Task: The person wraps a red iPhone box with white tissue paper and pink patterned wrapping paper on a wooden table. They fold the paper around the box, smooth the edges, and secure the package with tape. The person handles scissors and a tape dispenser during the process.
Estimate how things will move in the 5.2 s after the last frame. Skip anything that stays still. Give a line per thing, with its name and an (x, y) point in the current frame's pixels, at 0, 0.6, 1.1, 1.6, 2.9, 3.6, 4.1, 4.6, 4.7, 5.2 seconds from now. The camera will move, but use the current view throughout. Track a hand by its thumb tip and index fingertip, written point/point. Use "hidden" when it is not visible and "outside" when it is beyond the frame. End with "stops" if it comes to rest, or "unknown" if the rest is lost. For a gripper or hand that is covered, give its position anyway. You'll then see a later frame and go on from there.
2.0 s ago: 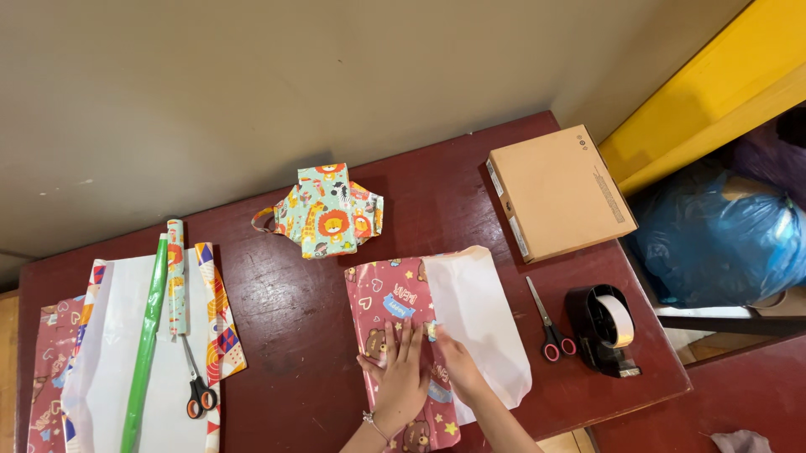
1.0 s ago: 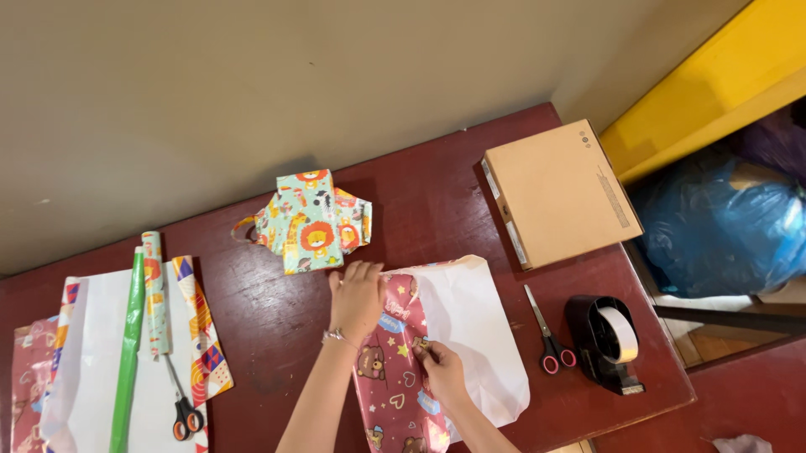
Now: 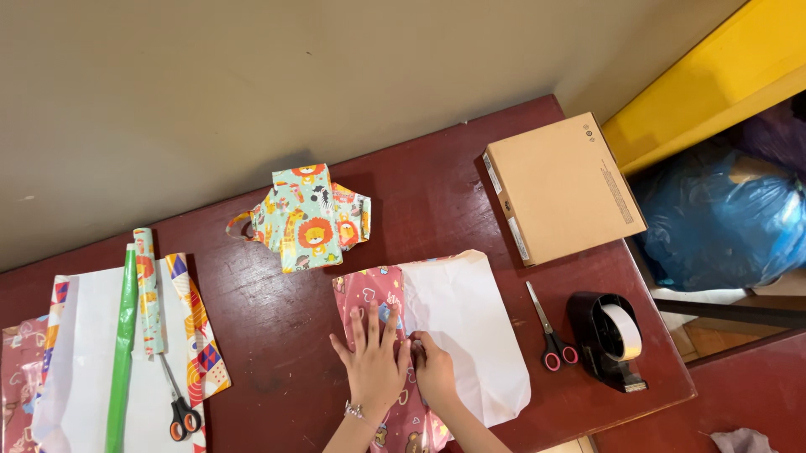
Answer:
pink bear-print wrapping paper with white back: (431, 349) (431, 355) (431, 354) (430, 354) (430, 365) (431, 363) (440, 360) (436, 361) (434, 358) (433, 349)
left hand: (408, 342)/(393, 306) (408, 344)/(391, 308) (383, 359)/(342, 336) (386, 365)/(344, 340) (388, 387)/(340, 348) (407, 382)/(334, 350) (387, 376)/(353, 348) (417, 376)/(362, 349) (428, 370)/(383, 342) (430, 373)/(387, 336)
right hand: (418, 349)/(413, 337) (405, 382)/(416, 347) (408, 382)/(416, 344) (407, 379)/(418, 344) (403, 399)/(417, 350) (409, 400)/(418, 346) (413, 388)/(420, 340) (424, 384)/(419, 332) (425, 382)/(418, 333) (381, 318)/(390, 305)

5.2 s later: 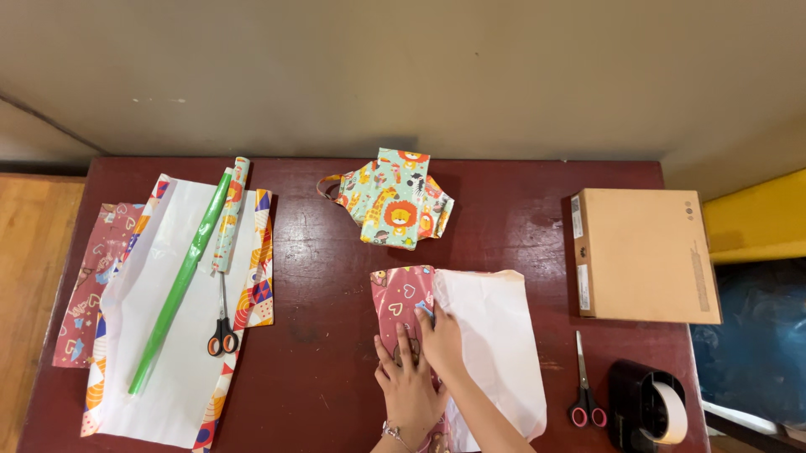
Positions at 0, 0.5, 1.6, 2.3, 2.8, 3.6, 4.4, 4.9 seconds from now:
pink bear-print wrapping paper with white back: (457, 360) (451, 348) (458, 369) (464, 376) (467, 374) (475, 373) (466, 367) (455, 371)
left hand: (448, 380)/(421, 331) (444, 371)/(421, 329) (416, 384)/(388, 344) (449, 388)/(428, 343) (432, 380)/(415, 357) (466, 384)/(449, 359) (439, 367)/(437, 339) (385, 329)/(420, 328)
right hand: (418, 311)/(428, 303) (420, 280)/(420, 275) (448, 359)/(445, 357) (462, 357)/(459, 355) (468, 361)/(464, 362) (482, 364)/(500, 349) (483, 364)/(489, 350) (467, 380)/(481, 353)

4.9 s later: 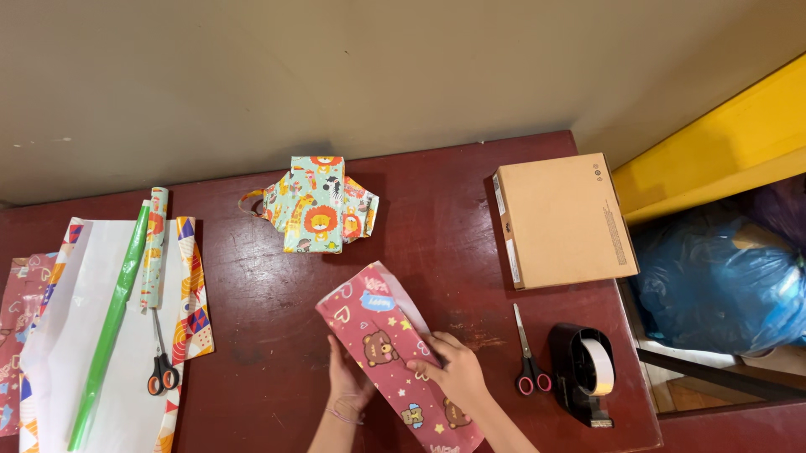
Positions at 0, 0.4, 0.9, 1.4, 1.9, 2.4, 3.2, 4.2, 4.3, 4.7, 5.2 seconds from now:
pink bear-print wrapping paper with white back: (403, 360) (399, 382) (402, 382) (406, 360) (394, 356) (420, 347) (425, 348) (418, 344) (412, 340) (407, 333) (432, 334)
red and white iPhone box: hidden hidden hidden hidden hidden hidden hidden (338, 366) (341, 362) (382, 341) (403, 336)
left hand: (329, 334)/(368, 325) (312, 322)/(316, 310) (339, 328)/(317, 316) (401, 357)/(371, 324) (392, 364)/(352, 324) (377, 365)/(343, 327) (388, 370)/(352, 331) (310, 377)/(320, 371) (305, 377)/(315, 379) (312, 383)/(325, 378) (394, 365)/(371, 312)
right hand: (409, 366)/(423, 337) (399, 386)/(413, 353) (404, 378)/(422, 354) (423, 358)/(421, 338) (417, 361)/(407, 343) (492, 336)/(489, 314) (402, 361)/(403, 332) (341, 391)/(374, 344) (344, 387)/(374, 338) (382, 366)/(409, 322) (397, 363)/(416, 323)

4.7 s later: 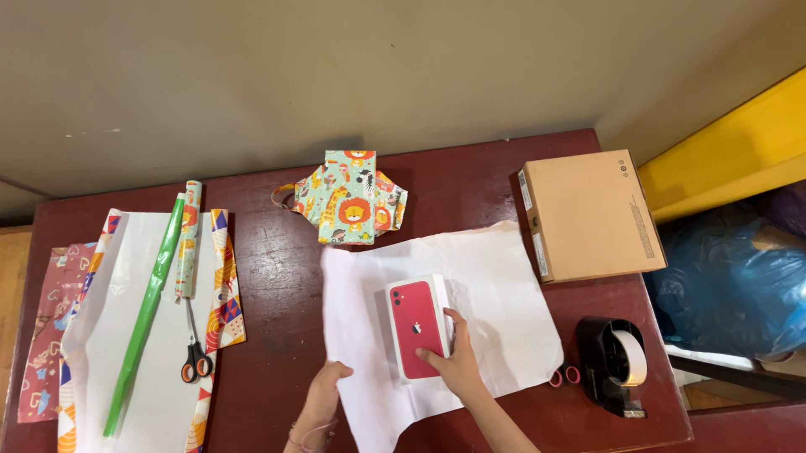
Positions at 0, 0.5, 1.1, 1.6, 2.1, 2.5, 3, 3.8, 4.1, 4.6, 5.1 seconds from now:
pink bear-print wrapping paper with white back: (438, 323) (473, 320) (463, 317) (457, 315) (455, 317) (457, 318) (443, 337) (442, 336) (446, 338) (448, 335) (447, 321)
red and white iPhone box: (418, 327) (436, 325) hidden hidden hidden hidden hidden hidden hidden hidden hidden
left hand: (345, 368)/(357, 365) (437, 348)/(411, 297) (454, 337)/(417, 306) (429, 328)/(384, 303) (447, 328)/(408, 299) (440, 327)/(402, 297) (443, 344)/(427, 302) (402, 327)/(382, 307) (400, 329)/(393, 326) (396, 337)/(397, 331) (411, 339)/(407, 329)
right hand: (419, 351)/(444, 310) (431, 351)/(449, 313) (458, 323)/(449, 327) (463, 318)/(447, 315) (471, 328)/(453, 337) (473, 334)/(456, 341) (448, 347)/(439, 340) (450, 335)/(440, 337) (448, 337)/(444, 336) (446, 336)/(443, 323) (433, 359)/(453, 309)

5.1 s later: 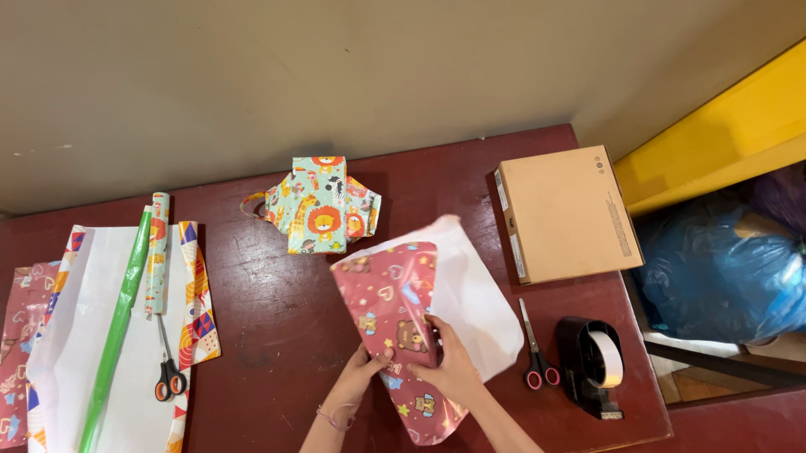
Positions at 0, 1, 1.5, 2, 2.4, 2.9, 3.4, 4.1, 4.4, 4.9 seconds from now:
pink bear-print wrapping paper with white back: (426, 327) (414, 300) (415, 271) (411, 287) (413, 287) (415, 294) (411, 305) stops
red and white iPhone box: hidden (406, 346) (415, 334) (401, 334) (403, 342) (411, 357) (408, 358) (419, 369) (422, 372) (421, 377)
left hand: (389, 348)/(388, 336) (336, 312)/(356, 318) (351, 290)/(358, 296) (353, 350)/(306, 308) (371, 401)/(396, 361) (364, 412)/(382, 390) (327, 428)/(367, 383) (350, 411)/(386, 406) (360, 420)/(385, 396) (360, 412)/(384, 377)
right hand: (410, 369)/(430, 315) (427, 393)/(409, 370) (428, 372)/(415, 373) (422, 381)/(402, 374) (412, 400)/(412, 361) (452, 399)/(450, 395) (467, 410)/(463, 409) (482, 389)/(483, 390) (485, 397)/(483, 389) (484, 403)/(482, 400)

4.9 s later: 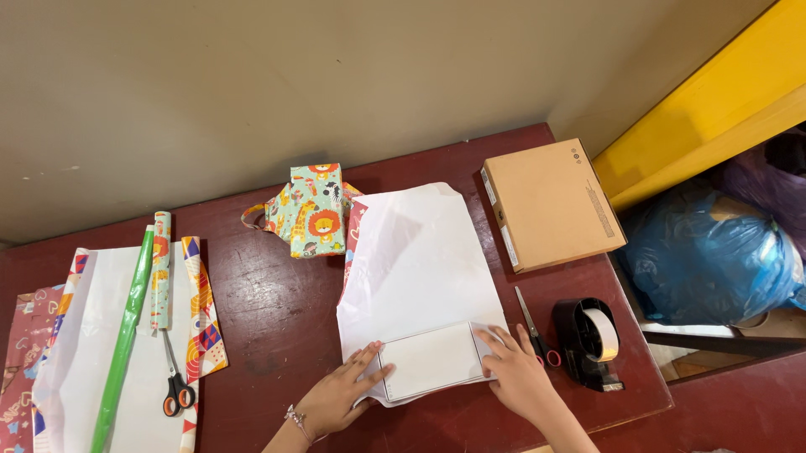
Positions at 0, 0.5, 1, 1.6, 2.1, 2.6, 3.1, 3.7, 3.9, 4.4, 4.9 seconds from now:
red and white iPhone box: (431, 361) (426, 349) (433, 346) (429, 345) (430, 342) (428, 339) (431, 338) (438, 338) (438, 337) (438, 340) (437, 355)
left hand: (375, 400)/(395, 364) (362, 393)/(368, 388) (372, 382)/(376, 376) (359, 374)/(364, 378) (351, 382)/(344, 382) (439, 364)/(414, 323) (441, 365)/(416, 328) (443, 366)/(427, 323) (443, 366)/(427, 323) (441, 368)/(427, 324) (448, 379)/(428, 338)
right hand: (493, 381)/(491, 377) (465, 376)/(472, 366) (439, 373)/(438, 318) (439, 374)/(437, 323) (441, 370)/(438, 325) (439, 362)/(439, 323) (442, 360)/(441, 325) (457, 299)/(452, 294) (459, 303)/(451, 296) (454, 304)/(450, 294) (449, 403)/(433, 337)

